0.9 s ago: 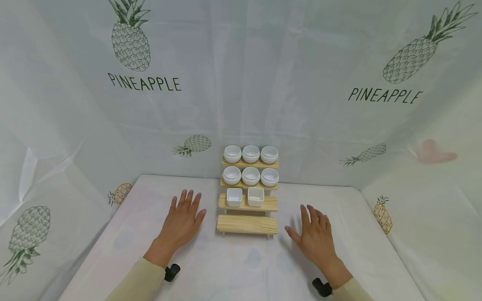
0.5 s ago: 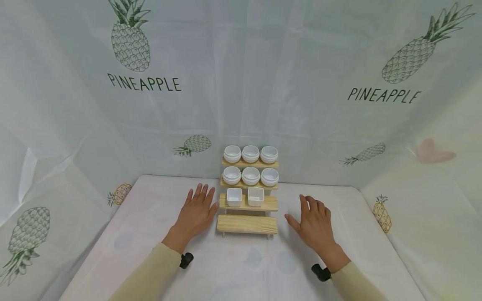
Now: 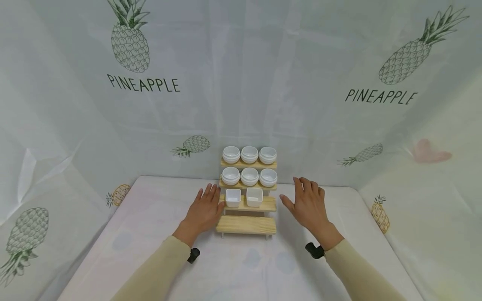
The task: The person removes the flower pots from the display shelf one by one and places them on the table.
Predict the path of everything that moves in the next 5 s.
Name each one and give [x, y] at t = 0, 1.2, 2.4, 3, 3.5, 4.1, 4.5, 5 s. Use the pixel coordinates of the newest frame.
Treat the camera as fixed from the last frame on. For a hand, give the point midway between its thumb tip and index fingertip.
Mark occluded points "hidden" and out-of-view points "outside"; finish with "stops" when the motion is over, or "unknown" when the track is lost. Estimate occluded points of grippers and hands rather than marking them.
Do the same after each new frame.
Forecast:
round white flower pot: [267, 155] [266, 154] [286, 165] [294, 196] [287, 215] stops
right hand: [291, 190] [272, 159] [291, 166] [300, 200] [292, 219] stops

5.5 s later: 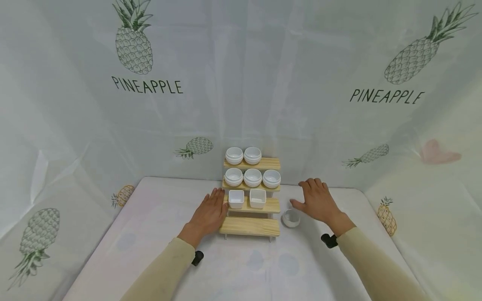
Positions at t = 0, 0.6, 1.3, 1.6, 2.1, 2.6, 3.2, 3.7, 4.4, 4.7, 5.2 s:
round white flower pot: [253, 155] [253, 155] [251, 155] [251, 155] [253, 154] [258, 156] [286, 166] [313, 193] [312, 221] stops
right hand: [298, 195] [263, 157] [255, 157] [255, 157] [259, 158] [264, 159] [291, 168] [319, 198] [318, 224] stops

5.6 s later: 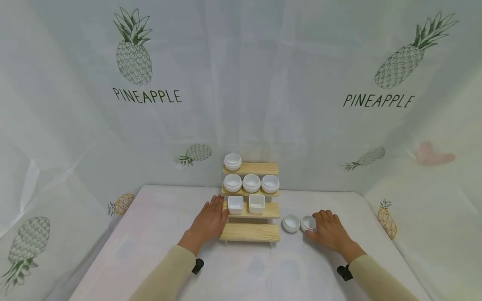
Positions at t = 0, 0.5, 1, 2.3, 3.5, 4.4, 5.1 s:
round white flower pot: [233, 161] [233, 161] [233, 161] [230, 163] [266, 170] [329, 214] [329, 225]
right hand: [314, 228] [311, 211] [265, 168] [233, 164] [270, 173] [336, 218] [336, 230]

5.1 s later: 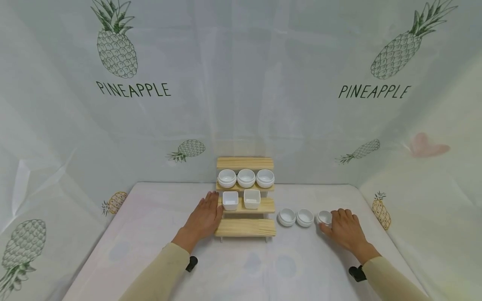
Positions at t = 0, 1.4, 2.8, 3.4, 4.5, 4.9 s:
round white flower pot: [265, 178] [265, 178] [264, 178] [268, 180] [285, 191] [291, 202]
right hand: [332, 224] [329, 223] [269, 179] [273, 182] [290, 194] [297, 206]

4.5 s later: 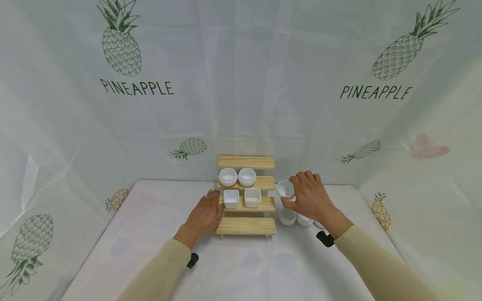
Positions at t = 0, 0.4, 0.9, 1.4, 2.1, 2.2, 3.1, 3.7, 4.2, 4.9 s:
round white flower pot: [285, 190] [292, 201] [292, 225] [290, 236] stops
round white flower pot: [247, 176] [247, 176] [247, 176] [247, 176] [247, 176] [247, 176] [247, 176] [247, 177] [246, 177] [257, 173]
right hand: [291, 193] [298, 205] [297, 229] [295, 240] [294, 238] [295, 238] [268, 185] [252, 182] [250, 181] [261, 177]

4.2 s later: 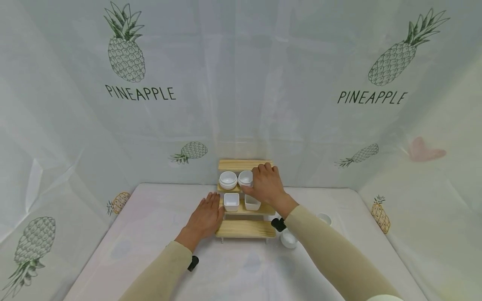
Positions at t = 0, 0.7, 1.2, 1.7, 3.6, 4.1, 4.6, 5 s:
round white flower pot: [246, 180] [257, 176] [268, 180] [283, 190] [308, 235] stops
right hand: [251, 184] [261, 180] [273, 183] [287, 195] [313, 239] [314, 240] [311, 232] [297, 214]

